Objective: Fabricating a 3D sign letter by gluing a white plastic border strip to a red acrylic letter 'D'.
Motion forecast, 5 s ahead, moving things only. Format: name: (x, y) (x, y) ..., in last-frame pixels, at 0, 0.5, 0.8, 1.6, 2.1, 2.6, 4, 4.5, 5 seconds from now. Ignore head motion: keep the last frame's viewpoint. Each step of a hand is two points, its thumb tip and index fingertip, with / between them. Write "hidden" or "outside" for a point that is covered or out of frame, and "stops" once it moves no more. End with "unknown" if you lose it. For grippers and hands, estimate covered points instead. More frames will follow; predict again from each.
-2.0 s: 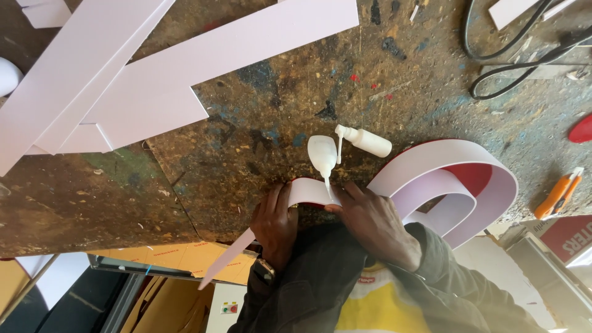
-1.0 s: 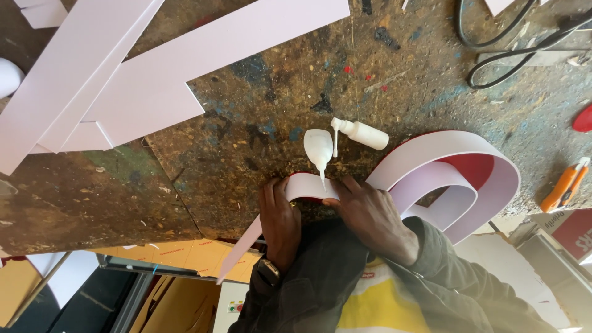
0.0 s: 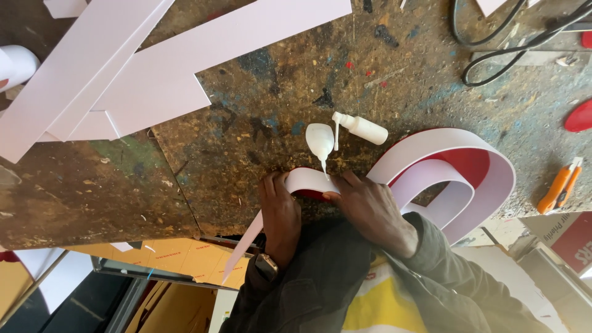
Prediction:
white glue squeeze bottle with pointed nozzle: (319, 142) (319, 142) (319, 142) (319, 142) (319, 142) (346, 223) (343, 206) (330, 205) (330, 208)
left hand: (281, 199)/(289, 178) (286, 201)/(289, 178) (288, 202)/(290, 178) (282, 199)/(289, 179) (289, 190)/(288, 179) (292, 185)/(288, 178) stops
right hand: (323, 196)/(336, 182) (326, 197)/(336, 181) (325, 197)/(337, 179) (325, 196)/(336, 181) (333, 165)/(343, 138) (340, 240)/(354, 225) (334, 214)/(350, 210) (323, 213)/(338, 207) (323, 215)/(338, 208)

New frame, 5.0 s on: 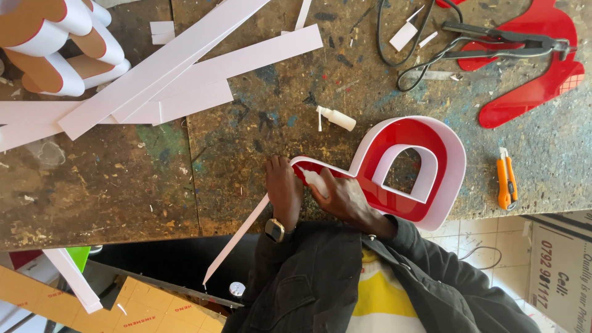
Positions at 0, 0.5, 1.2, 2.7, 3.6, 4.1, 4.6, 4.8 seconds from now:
red acrylic letter with white border strip: (376, 172) (373, 172) (371, 175) (383, 168) (369, 151) stops
white glue squeeze bottle with pointed nozzle: (316, 182) (367, 104) (330, 82) stops
small white spray bottle with thin spout: (339, 118) (339, 118) (332, 117) (334, 143) (332, 106) stops
right hand: (311, 187)/(323, 182) (355, 117)/(365, 102) (325, 128)/(336, 120) (323, 156)/(338, 135) (321, 170)/(326, 165) (317, 171)/(332, 158) stops

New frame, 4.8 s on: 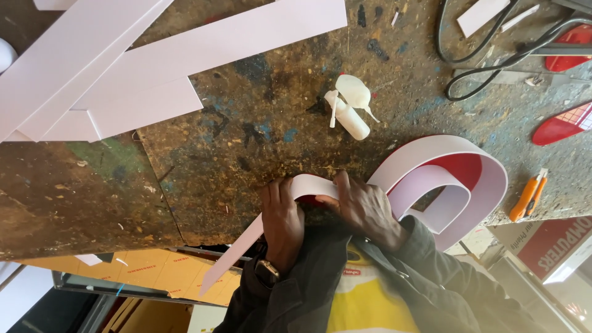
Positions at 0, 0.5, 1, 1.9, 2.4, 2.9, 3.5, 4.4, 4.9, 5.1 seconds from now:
red acrylic letter with white border strip: (394, 187) (395, 185) (395, 184) (391, 179) (388, 179) (392, 181) (392, 225) (392, 203) (384, 220) (369, 218)
left hand: (288, 202)/(292, 183) (291, 200)/(292, 182) (287, 193)/(291, 190) (285, 190)/(289, 185) (285, 187)/(288, 191) (284, 188)/(286, 194) (294, 192)/(285, 186) (288, 191)/(286, 185) (292, 173)/(296, 165) (297, 161)/(306, 153)
right hand: (320, 199)/(340, 184) (319, 195)/(339, 186) (318, 196)/(338, 186) (315, 195)/(307, 170) (315, 193)/(305, 173) (313, 192)/(307, 175) (318, 197)/(303, 171) (397, 222)/(403, 212) (392, 250)/(398, 244) (366, 239)/(372, 236)

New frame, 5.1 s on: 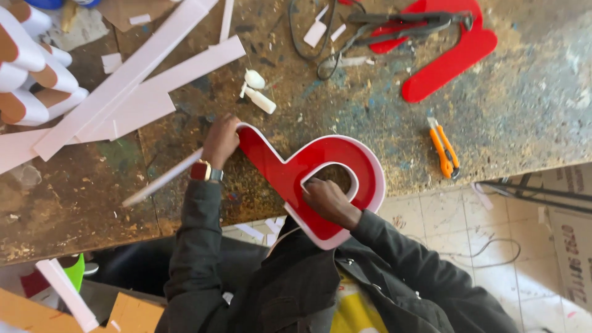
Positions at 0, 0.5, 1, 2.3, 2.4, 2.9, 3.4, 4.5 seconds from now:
red acrylic letter with white border strip: (301, 180) (266, 193) (252, 177) (271, 124) (271, 124) (267, 122) (266, 125) (242, 113)
left hand: (233, 136)/(239, 131) (237, 121)/(249, 119) (278, 113)/(287, 114) (281, 99)/(290, 90) (278, 100)/(285, 91) (277, 94)/(278, 89) (275, 106)/(277, 99) (273, 102)/(275, 99)
right hand: (295, 191)/(309, 199) (248, 219)/(257, 222) (218, 196)/(219, 200) (299, 111)/(303, 109) (298, 109)/(302, 109) (297, 112)/(300, 113) (296, 109)/(300, 111) (295, 99)/(297, 98)

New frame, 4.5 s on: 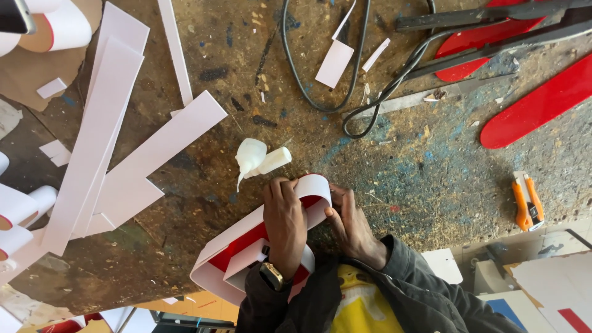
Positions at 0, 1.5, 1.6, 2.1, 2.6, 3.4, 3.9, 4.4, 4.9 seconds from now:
red acrylic letter with white border strip: (259, 240) (251, 257) (253, 254) (254, 249) (249, 252) (258, 243) (259, 242) (255, 248) (252, 250)
white glue squeeze bottle with pointed nozzle: (250, 155) (330, 164) (350, 177) (363, 197) (416, 167) (338, 196) (346, 197) (340, 205) (334, 208)
right hand: (326, 207)/(326, 184) (307, 212)/(320, 176) (335, 221)/(348, 188) (337, 216)/(336, 196) (434, 168)/(395, 171) (312, 220)/(315, 209) (333, 213)/(323, 214) (336, 220)/(318, 223) (338, 222)/(313, 227)

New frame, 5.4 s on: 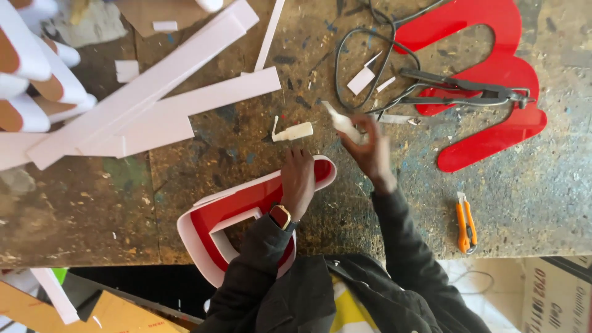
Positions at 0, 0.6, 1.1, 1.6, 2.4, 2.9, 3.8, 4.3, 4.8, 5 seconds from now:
red acrylic letter with white border strip: (252, 209) (253, 211) (251, 213) (253, 206) (266, 192) (254, 202) (253, 196) stops
white glue squeeze bottle with pointed nozzle: (345, 125) (326, 99) stops
small white spray bottle with thin spout: (295, 132) (294, 134) (349, 170) (338, 192) (338, 190) (364, 139) stops
left hand: (304, 162)/(301, 163) (306, 161)/(305, 158) (306, 161)/(305, 162) (303, 169)/(305, 162) (313, 158)/(314, 156) (307, 160)/(304, 155) (297, 180)/(296, 161) (293, 180)/(296, 165) (292, 174)/(296, 164) (293, 173)/(295, 164)
right hand: (337, 133)/(350, 120) (303, 150)/(295, 132) (338, 178)/(342, 185) (329, 187)/(340, 192) (328, 187)/(344, 177) (359, 144)/(380, 137) (328, 167)/(332, 165) stops

